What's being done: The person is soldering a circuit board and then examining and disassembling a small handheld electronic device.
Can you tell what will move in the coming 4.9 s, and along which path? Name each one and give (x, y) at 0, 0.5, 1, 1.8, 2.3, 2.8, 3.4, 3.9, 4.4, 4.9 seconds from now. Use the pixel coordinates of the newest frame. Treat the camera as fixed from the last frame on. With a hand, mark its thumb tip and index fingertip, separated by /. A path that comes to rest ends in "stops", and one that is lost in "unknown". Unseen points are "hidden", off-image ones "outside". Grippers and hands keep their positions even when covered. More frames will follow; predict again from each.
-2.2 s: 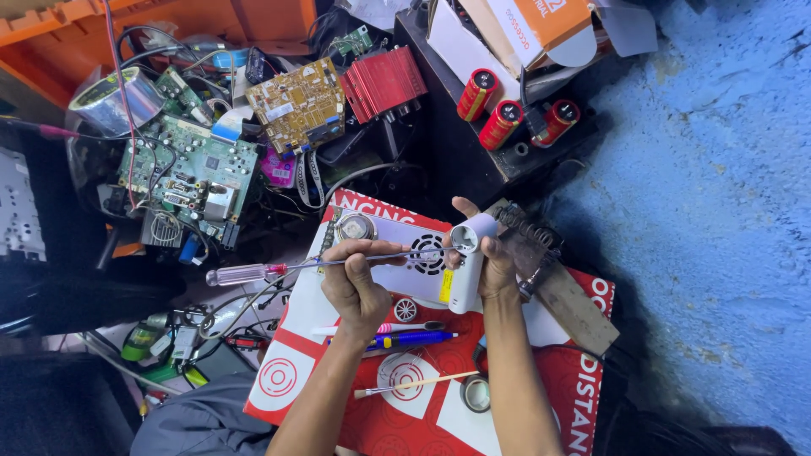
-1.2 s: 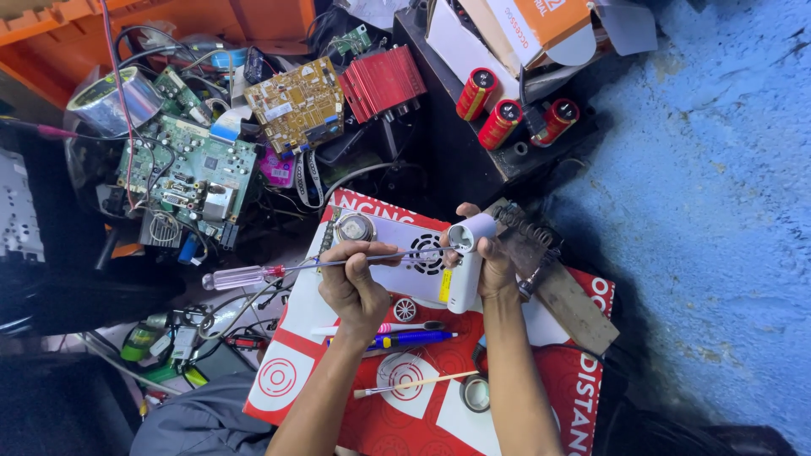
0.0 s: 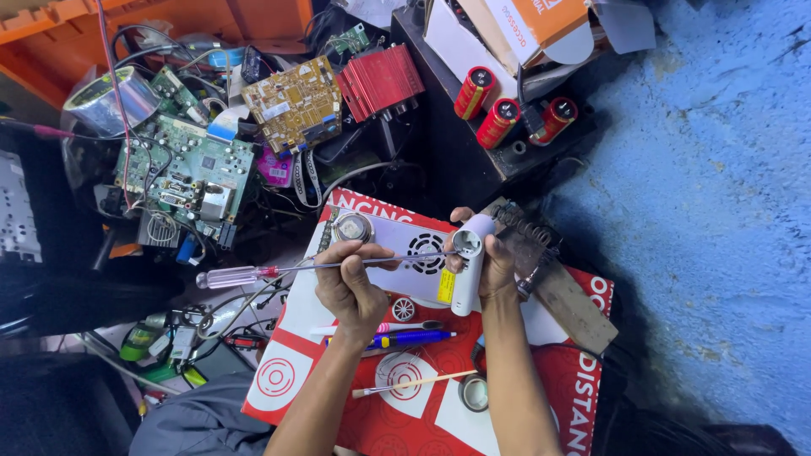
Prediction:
long screwdriver with clear pink handle: (321, 265) (324, 263) (323, 263) (321, 261) (321, 261) (325, 261) (325, 234) (317, 256) (322, 258) (329, 256)
left hand: (349, 262)/(358, 246) (356, 259)/(365, 246) (352, 259)/(363, 245) (346, 257)/(358, 241) (352, 257)/(361, 241) (354, 253)/(364, 243) (339, 230)/(354, 222) (338, 251)/(354, 238) (344, 255)/(361, 247) (351, 252)/(365, 245)
right hand: (490, 240)/(455, 215) (487, 241)/(456, 219) (487, 241)/(457, 219) (488, 237)/(454, 218) (486, 242)/(458, 220) (481, 241)/(461, 215) (460, 249)/(449, 189) (492, 241)/(448, 222) (494, 240)/(458, 227) (494, 241)/(459, 228)

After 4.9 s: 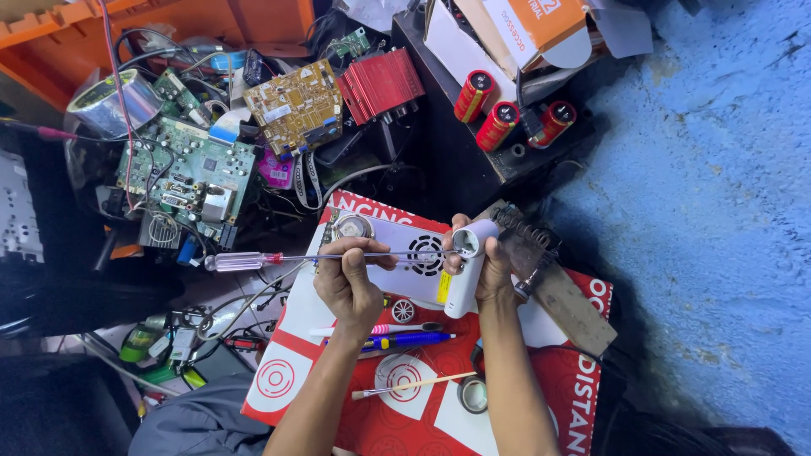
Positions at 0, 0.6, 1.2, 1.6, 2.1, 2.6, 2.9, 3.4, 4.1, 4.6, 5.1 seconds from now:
long screwdriver with clear pink handle: (329, 256) (321, 267) (319, 273) (320, 271) (320, 268) (322, 253) (332, 245) (336, 235) (343, 219) (330, 226) (314, 220)
white handheld mini fan body: (468, 265) (471, 264) (471, 265) (471, 265) (469, 266) (469, 265) (469, 263) (467, 259) (467, 251) (457, 249) (438, 240)
left hand: (352, 252)/(366, 246) (347, 263)/(362, 253) (346, 269)/(361, 257) (348, 268)/(363, 256) (348, 264)/(362, 246) (345, 250)/(361, 233) (346, 243)/(362, 228) (312, 247)/(331, 209) (249, 214)/(239, 193) (233, 223)/(228, 206) (225, 219)/(211, 200)
right hand: (493, 243)/(459, 229) (499, 253)/(464, 230) (498, 261)/(472, 233) (495, 263)/(471, 233) (492, 265)/(469, 232) (471, 272)/(453, 220) (473, 263)/(454, 217) (468, 254)/(449, 214) (468, 231)/(450, 203) (505, 220)/(441, 204) (472, 199)/(416, 198)

